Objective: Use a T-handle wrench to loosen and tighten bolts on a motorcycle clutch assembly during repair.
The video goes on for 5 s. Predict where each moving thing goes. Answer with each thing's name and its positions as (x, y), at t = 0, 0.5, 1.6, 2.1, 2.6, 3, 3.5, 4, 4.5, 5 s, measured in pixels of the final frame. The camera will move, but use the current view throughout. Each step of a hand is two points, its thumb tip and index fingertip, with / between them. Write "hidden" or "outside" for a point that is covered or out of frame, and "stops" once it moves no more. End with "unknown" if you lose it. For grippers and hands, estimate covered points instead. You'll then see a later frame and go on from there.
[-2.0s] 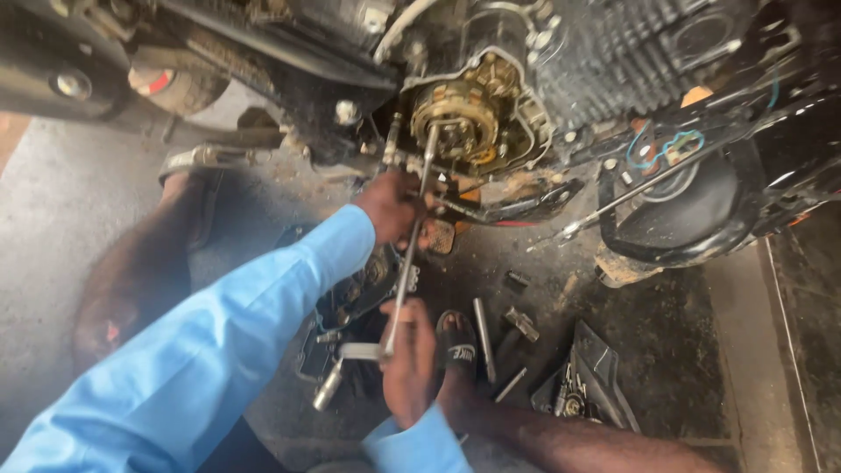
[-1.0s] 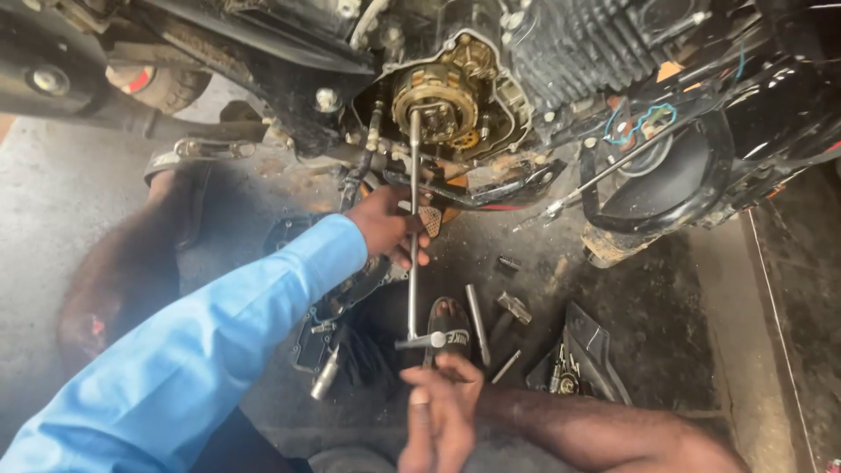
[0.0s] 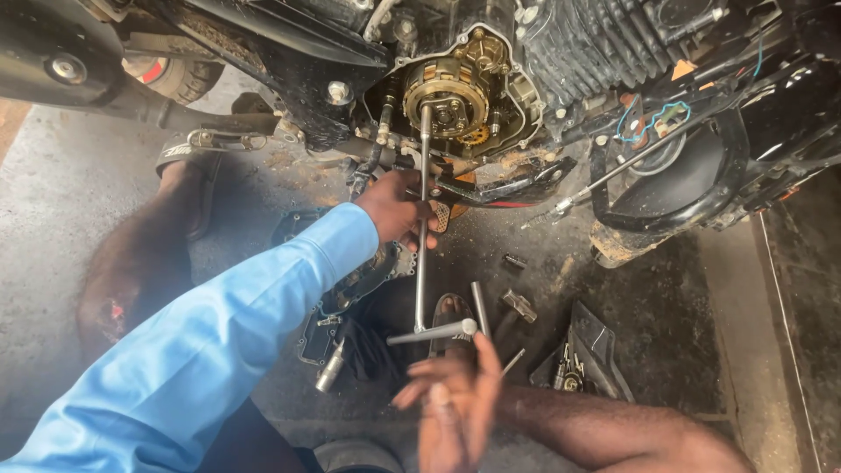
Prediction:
steel T-handle socket wrench: (423, 236) (423, 238) (425, 238) (429, 238) (432, 248) (435, 266) (444, 237) (429, 225) (440, 211) (449, 227)
left hand: (428, 213)/(433, 187) (429, 207)/(432, 184) (432, 201)/(432, 172) (435, 196)/(436, 180) (435, 196)/(439, 184) (448, 216)/(446, 207) (451, 200)/(453, 192) (438, 198)/(438, 189) (443, 216)/(441, 208) (458, 221)/(462, 207)
right hand: (377, 384)/(410, 327) (434, 386)/(466, 346) (418, 395)/(463, 331) (478, 395)/(468, 347) (441, 383)/(485, 343) (378, 391)/(446, 324) (430, 323)/(445, 286) (401, 297)/(405, 255) (449, 347)/(455, 328) (472, 359)/(445, 323)

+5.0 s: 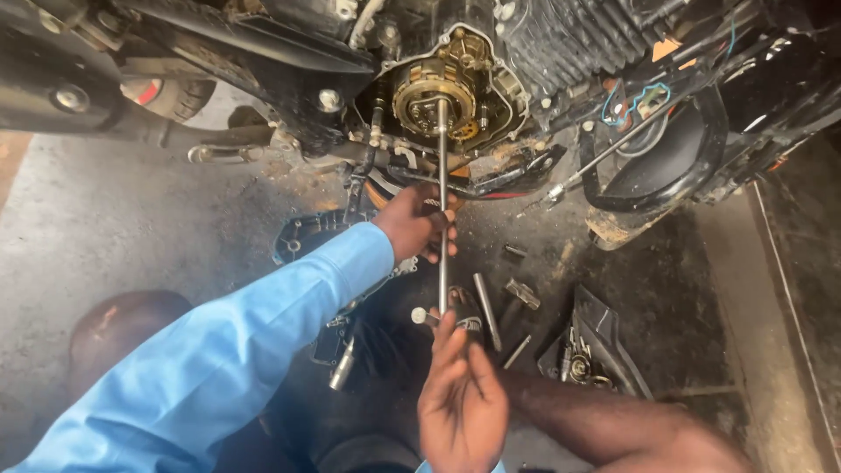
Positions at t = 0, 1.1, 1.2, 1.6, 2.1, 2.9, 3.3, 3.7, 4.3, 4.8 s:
steel T-handle socket wrench: (443, 226) (436, 230) (435, 228) (432, 230) (431, 233) (425, 231) (417, 254) (413, 247) (410, 243) (414, 250)
left hand: (452, 219)/(455, 206) (441, 210)/(446, 192) (443, 209)/(447, 190) (438, 210)/(440, 188) (439, 207)/(442, 194) (434, 204)/(437, 188) (427, 229)/(430, 213) (419, 223)/(416, 201) (422, 208)/(419, 206) (419, 208)/(422, 198)
right hand: (473, 353)/(444, 320) (458, 379)/(472, 353) (426, 370)/(469, 325) (458, 381)/(468, 346) (456, 375)/(455, 347) (439, 371)/(453, 337) (427, 341)/(422, 319) (426, 335)/(418, 317) (401, 361)/(428, 320) (409, 386)/(414, 351)

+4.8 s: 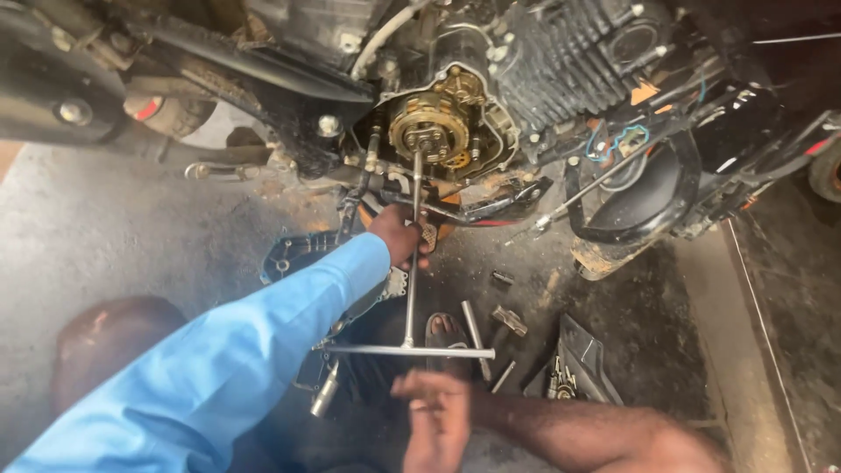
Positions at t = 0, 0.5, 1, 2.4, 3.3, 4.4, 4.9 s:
left hand: (420, 224)/(422, 214) (418, 224)/(422, 220) (425, 221)/(428, 221) (426, 206)/(427, 208) (431, 220)/(431, 205) stops
right hand: (405, 396)/(412, 361) (403, 404)/(418, 360) (435, 394)/(433, 364) (462, 361)/(436, 318) (421, 386)/(435, 344) (399, 350)/(402, 320) (380, 372)/(403, 316)

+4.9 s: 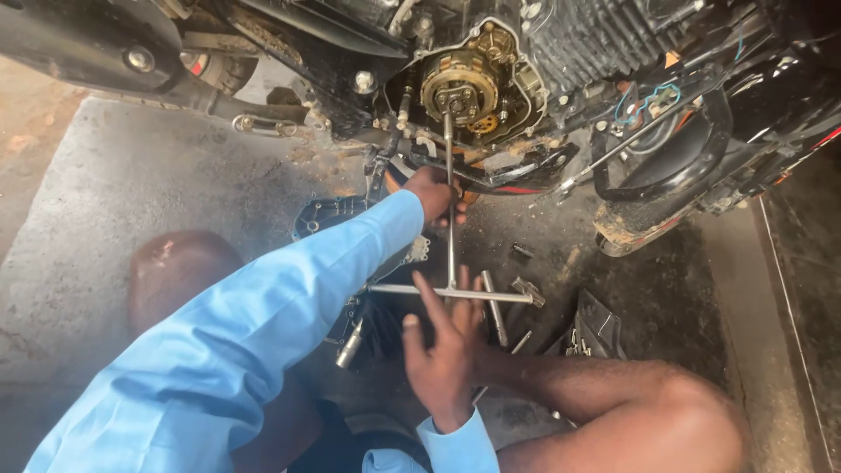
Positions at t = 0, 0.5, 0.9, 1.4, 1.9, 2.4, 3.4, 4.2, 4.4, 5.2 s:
steel T-handle socket wrench: (451, 214) (448, 218) (445, 221) (447, 218) (448, 212) (451, 218) (464, 215) (470, 207) (463, 213) (460, 210)
left hand: (454, 190)/(458, 183) (454, 194)/(458, 187) (451, 193)/(457, 188) (455, 192)/(458, 185) (459, 185)/(457, 184) (462, 184)/(460, 185) (466, 165)/(470, 165) (477, 166)/(476, 167) (480, 166)/(476, 166) (469, 168)/(470, 162)
right hand: (405, 323)/(429, 270) (403, 339)/(428, 286) (412, 326)/(438, 275) (415, 337)/(465, 285) (467, 335)/(477, 284) (465, 336)/(471, 286) (476, 292)/(468, 265) (439, 340)/(455, 285) (471, 341)/(494, 304) (435, 338)/(476, 282)

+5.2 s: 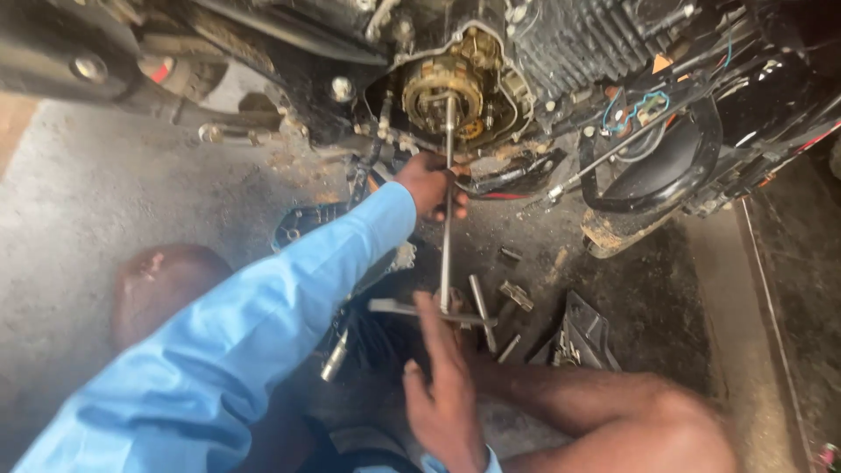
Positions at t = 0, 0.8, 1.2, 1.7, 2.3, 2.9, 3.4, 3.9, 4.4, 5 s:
steel T-handle socket wrench: (448, 218) (450, 219) (446, 220) (452, 235) (449, 237) (450, 235) (447, 236) (450, 221) (448, 227) (446, 232)
left hand: (455, 173)/(455, 166) (454, 174)/(456, 168) (454, 165)/(454, 162) (461, 188)/(456, 178) (457, 180)/(454, 173) (457, 177)/(458, 175) (459, 175)/(457, 174) (461, 200)/(460, 198) (458, 192)/(459, 193) (458, 192)/(460, 193)
right hand: (428, 354)/(468, 294) (473, 352)/(462, 327) (447, 355)/(444, 329) (423, 335)/(459, 293) (464, 307)/(438, 282) (461, 309)/(435, 278) (458, 302)/(435, 274) (420, 327)/(451, 286) (455, 348)/(468, 316) (463, 358)/(479, 320)

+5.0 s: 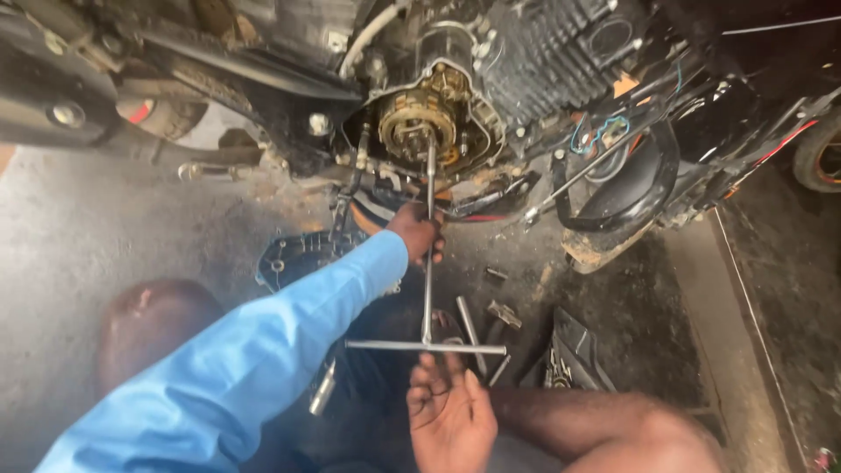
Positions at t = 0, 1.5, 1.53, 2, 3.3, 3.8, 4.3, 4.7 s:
steel T-handle socket wrench: (430, 255) (429, 266) (428, 270) (413, 268) (405, 263) (400, 265) (411, 262) (414, 250)
left hand: (440, 215)/(442, 215) (433, 222)/(436, 216) (432, 223)/(435, 216) (419, 223)/(413, 213) (414, 232)/(413, 230) (409, 235)/(403, 235) (421, 234)/(420, 231) (420, 232)/(421, 233)
right hand: (450, 380)/(465, 341) (398, 378)/(450, 327) (399, 374)/(447, 327) (408, 349)/(414, 328) (409, 353)/(410, 333) (405, 352)/(398, 334) (406, 345)/(409, 318) (397, 387)/(438, 343)

